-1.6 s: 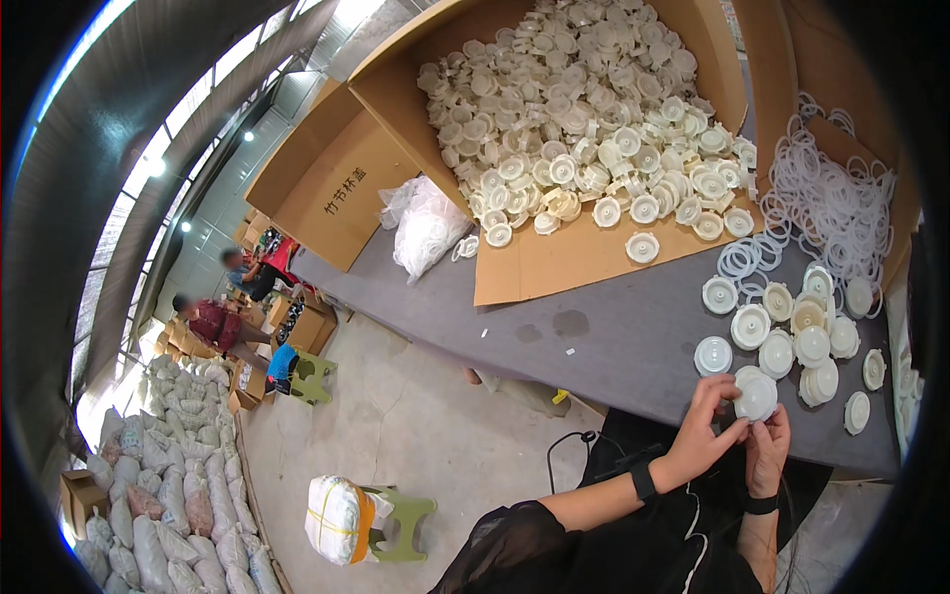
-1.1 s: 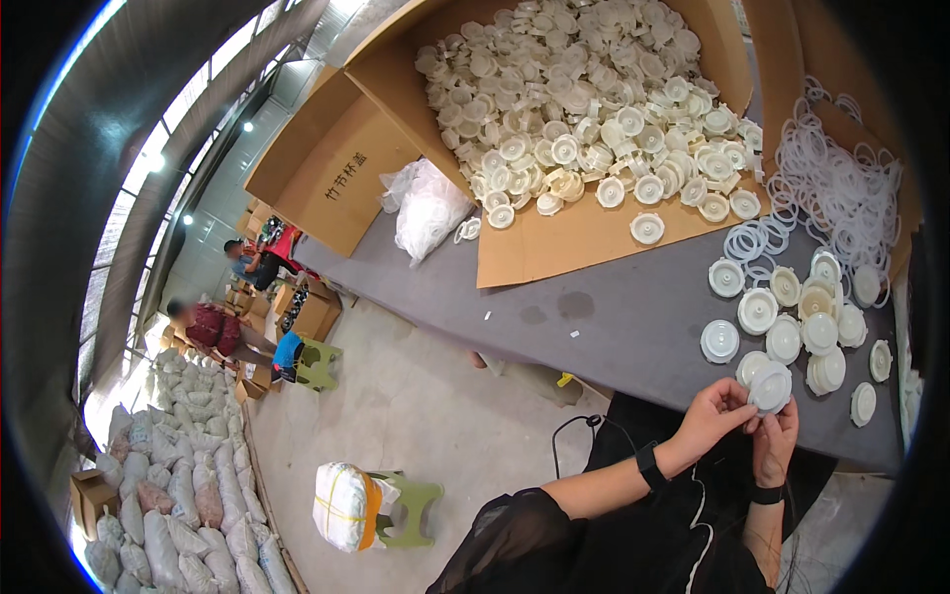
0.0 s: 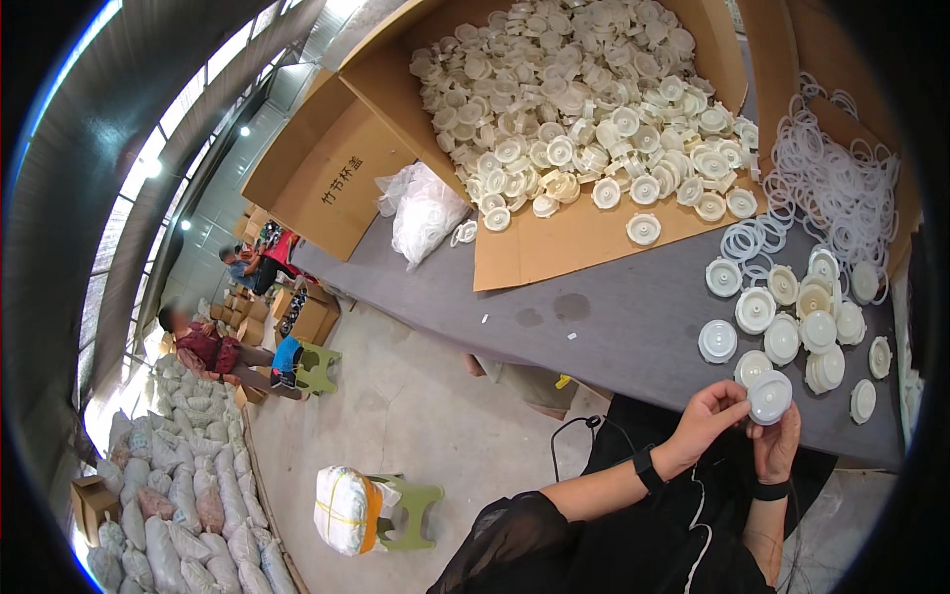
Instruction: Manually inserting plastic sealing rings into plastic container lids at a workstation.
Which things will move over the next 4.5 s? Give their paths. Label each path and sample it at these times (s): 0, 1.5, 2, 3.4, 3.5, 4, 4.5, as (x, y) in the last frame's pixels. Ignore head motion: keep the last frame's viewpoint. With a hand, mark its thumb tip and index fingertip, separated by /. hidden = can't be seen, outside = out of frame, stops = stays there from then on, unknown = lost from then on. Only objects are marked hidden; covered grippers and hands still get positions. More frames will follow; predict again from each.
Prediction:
white plastic lid: (767, 396) (754, 421) (744, 443) (740, 440) (742, 440) (727, 445) (722, 445)
translucent sealing ring: (767, 398) (754, 422) (744, 443) (740, 440) (742, 440) (727, 445) (722, 445)
right hand: (793, 406)/(772, 394) (789, 414)/(763, 421) (778, 425)/(756, 434) (774, 418)/(758, 437) (775, 417)/(759, 436) (752, 423)/(741, 439) (750, 428)/(740, 435)

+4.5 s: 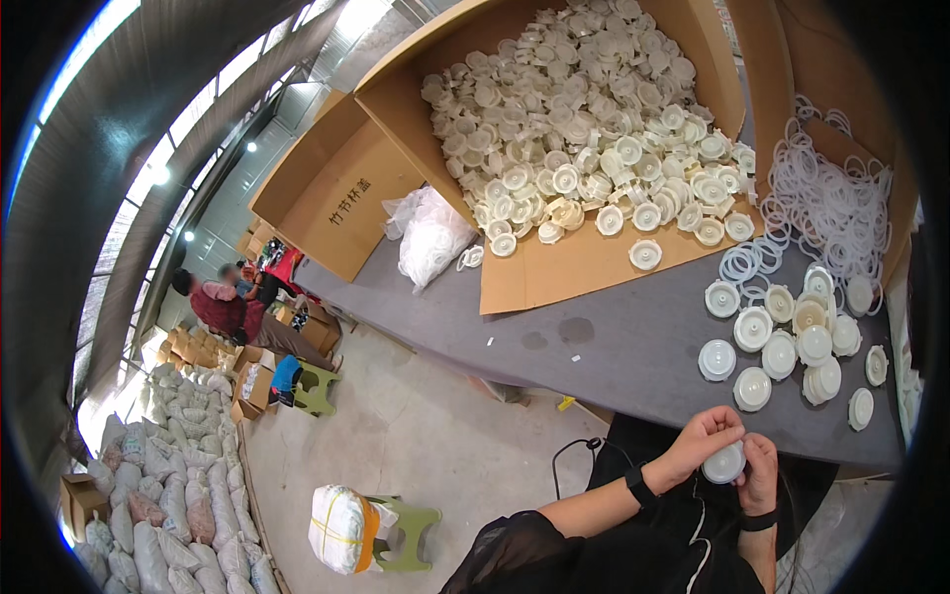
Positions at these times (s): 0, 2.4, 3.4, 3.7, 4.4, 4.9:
white plastic lid: (723, 459) (757, 428) (741, 440) (744, 453) (736, 451) (716, 469)
translucent sealing ring: (723, 459) (757, 427) (741, 440) (744, 453) (736, 451) (716, 469)
left hand: (738, 428)/(738, 430) (740, 430)/(749, 406) (729, 415)/(741, 414) (738, 431)/(739, 440) (724, 425)/(730, 436) (728, 437)/(727, 455)
right hand: (749, 442)/(740, 449) (749, 446)/(764, 415) (771, 436)/(753, 433) (780, 430)/(761, 443) (766, 434)/(750, 442) (741, 441)/(731, 458)

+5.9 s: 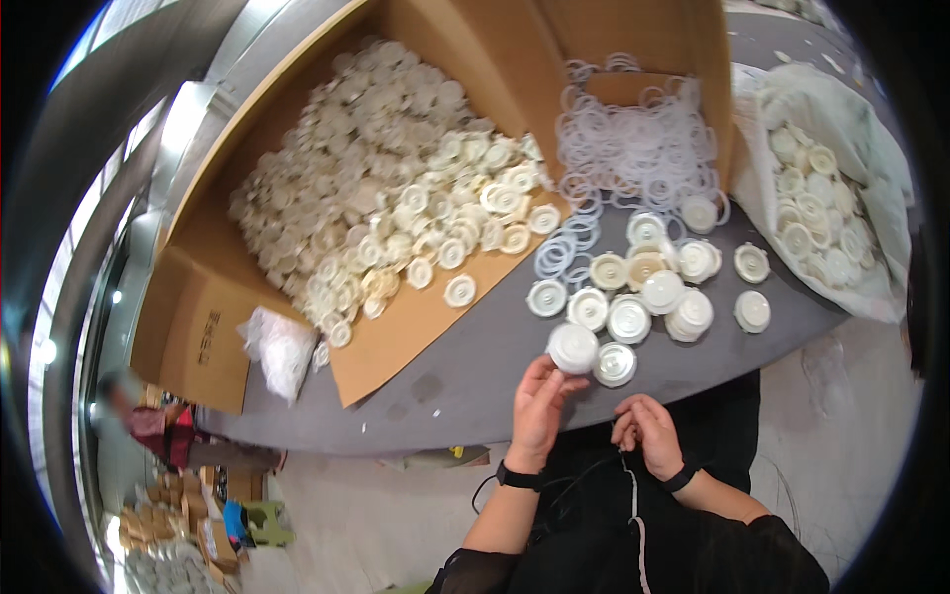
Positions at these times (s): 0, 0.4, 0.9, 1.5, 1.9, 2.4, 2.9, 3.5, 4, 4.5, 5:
white plastic lid: (572, 349) (562, 330) stops
white plastic lid: (460, 291) (460, 291) (460, 291) (460, 291) (460, 291) (460, 291) (460, 291) (460, 291) (460, 291) (460, 291) (486, 296)
left hand: (555, 372)/(564, 354) (576, 390)/(576, 381) (603, 401)/(595, 395) (607, 399)/(599, 395) (603, 403)/(597, 397) (604, 402)/(597, 397) (614, 399)/(604, 395) (604, 400)/(600, 395) (598, 399)/(596, 390) (512, 351)/(511, 342) (487, 309)/(490, 302)
right hand: (636, 404)/(620, 412) (611, 408)/(600, 406) (587, 427)/(590, 407) (584, 424)/(587, 409) (586, 427)/(589, 409) (587, 426)/(590, 408) (584, 422)/(589, 408) (592, 423)/(595, 405) (588, 421)/(589, 397) (632, 376)/(616, 365) (629, 387)/(612, 379)

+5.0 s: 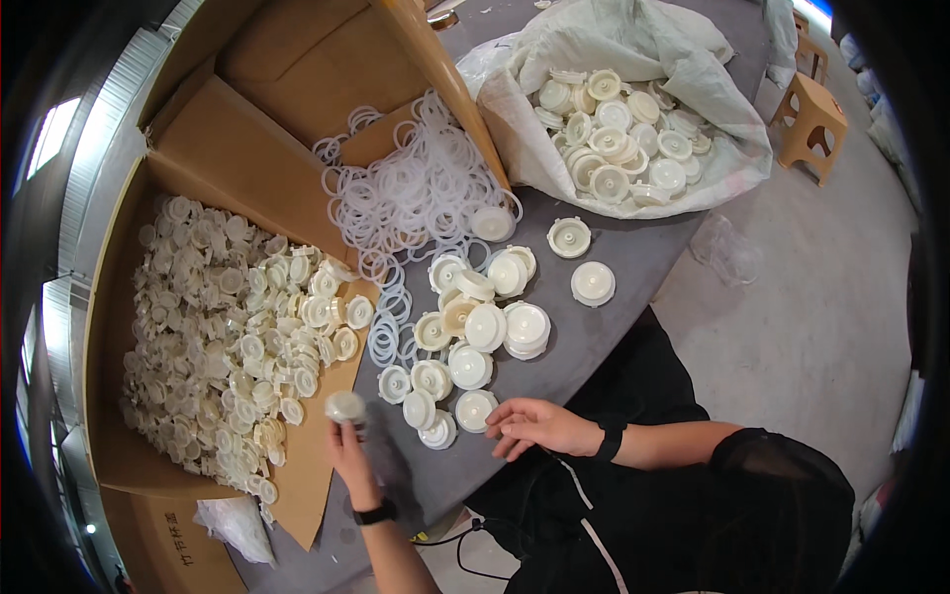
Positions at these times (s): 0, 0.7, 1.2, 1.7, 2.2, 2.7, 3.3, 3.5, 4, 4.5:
white plastic lid: (346, 408) (490, 420) (488, 429) (498, 420) (498, 413) (505, 404) (521, 413) (532, 420) (536, 428) (539, 435)
translucent sealing ring: hidden (379, 351) (440, 411) (494, 429) (493, 421) (503, 414) (518, 424) (527, 431) (530, 440) (531, 448)
left hand: (351, 420)/(352, 412) (379, 359)/(368, 355) (424, 422)/(418, 421) (503, 452)/(494, 444) (503, 444)/(487, 442) (499, 437)/(496, 429) (489, 442)/(490, 427) (496, 442)/(502, 429) (494, 441)/(506, 438) (496, 441)/(511, 447)
right hand: (505, 426)/(488, 424) (504, 415)/(494, 423) (504, 416)/(495, 424) (520, 408)/(499, 408) (521, 426)/(508, 403) (523, 419)/(512, 405) (538, 391)/(518, 411) (542, 390)/(528, 413) (538, 395)/(533, 418) (532, 401)/(537, 423)

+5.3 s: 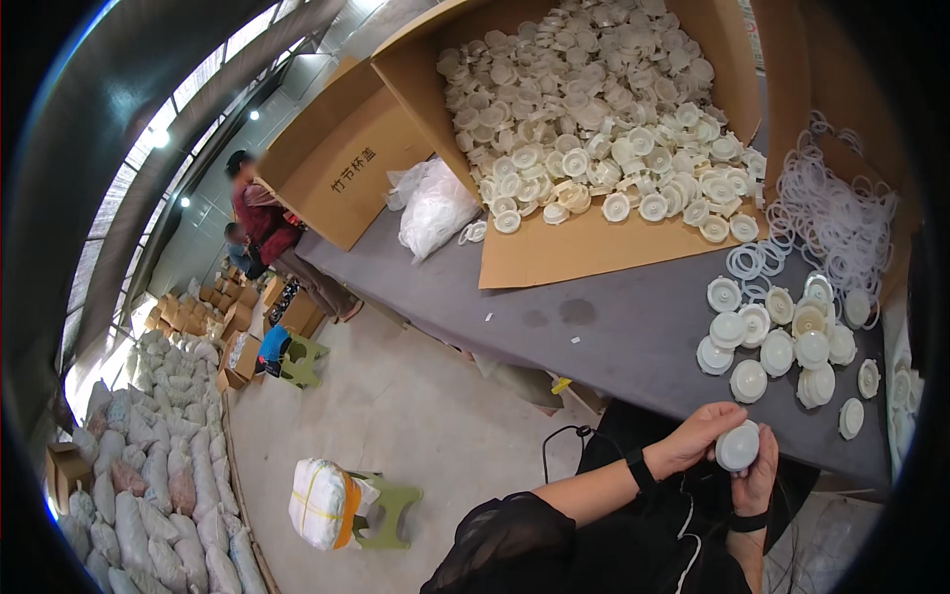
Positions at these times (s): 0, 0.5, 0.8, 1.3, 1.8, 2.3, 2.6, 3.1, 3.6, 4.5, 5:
white plastic lid: (736, 444) (753, 381) (770, 313) stops
white plastic lid: hidden hidden (721, 215) (702, 224) (773, 405) (767, 402) (765, 400) (765, 408) (777, 413) (763, 414) (765, 413)
translucent sealing ring: (736, 444) (756, 380) hidden hidden hidden hidden hidden hidden hidden hidden hidden
translucent sealing ring: hidden hidden hidden hidden hidden (733, 265) (736, 271) (747, 392) (756, 407) stops
left hand: (742, 413)/(742, 425) (735, 369)/(745, 362) (731, 290)/(735, 273) (692, 243)/(689, 236) (754, 368)/(756, 369) (724, 282)/(724, 271) (726, 274)/(727, 270) (730, 388)/(736, 381) (732, 422)/(743, 415) (731, 405)/(734, 398) (733, 406)/(731, 411)
right hand: (771, 425)/(755, 437) (775, 428)/(753, 429) (770, 417)/(750, 414) (759, 412)/(740, 410) (760, 417)/(750, 399) (755, 411)/(742, 406) (756, 411)/(742, 405) (758, 415)/(746, 410) (764, 420)/(756, 413) (738, 428)/(746, 409) (750, 428)/(749, 420)

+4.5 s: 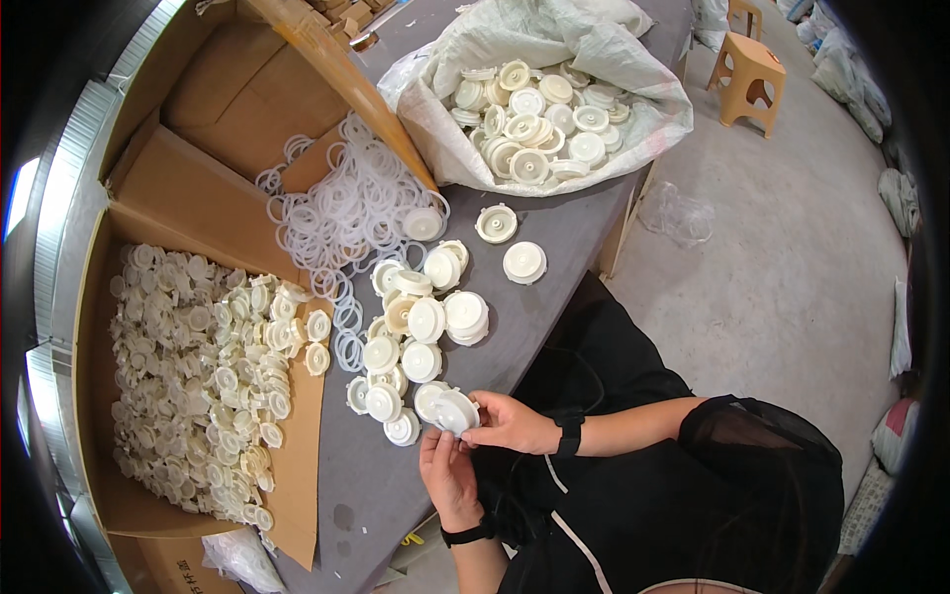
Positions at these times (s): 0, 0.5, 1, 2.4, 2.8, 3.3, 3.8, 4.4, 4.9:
white plastic lid: (456, 413) (454, 414) (474, 439) (380, 333) stops
white plastic lid: (318, 325) (318, 325) (318, 325) (450, 394) (450, 387) (445, 382) (448, 392) (443, 395) (452, 409)
translucent sealing ring: (453, 417) (452, 417) (474, 439) hidden hidden hidden hidden hidden hidden
translucent sealing ring: hidden hidden hidden (345, 340) (345, 351) (334, 367) (447, 399) (443, 399) (455, 413)
left hand: (444, 433)/(442, 424) (444, 434)/(449, 436) (439, 435)/(446, 426) (394, 354)/(401, 356) (339, 360)/(334, 357) (331, 387)/(328, 390) (455, 424)/(449, 412) (443, 423)/(432, 417) (429, 424)/(429, 416)
right hand: (465, 437)/(454, 417) (469, 424)/(464, 420) (475, 408)/(473, 435) (471, 384)/(462, 387) (464, 382)/(464, 386) (466, 381)/(461, 380) (470, 392)/(462, 393) (464, 412)/(456, 405) (472, 397)/(461, 410)

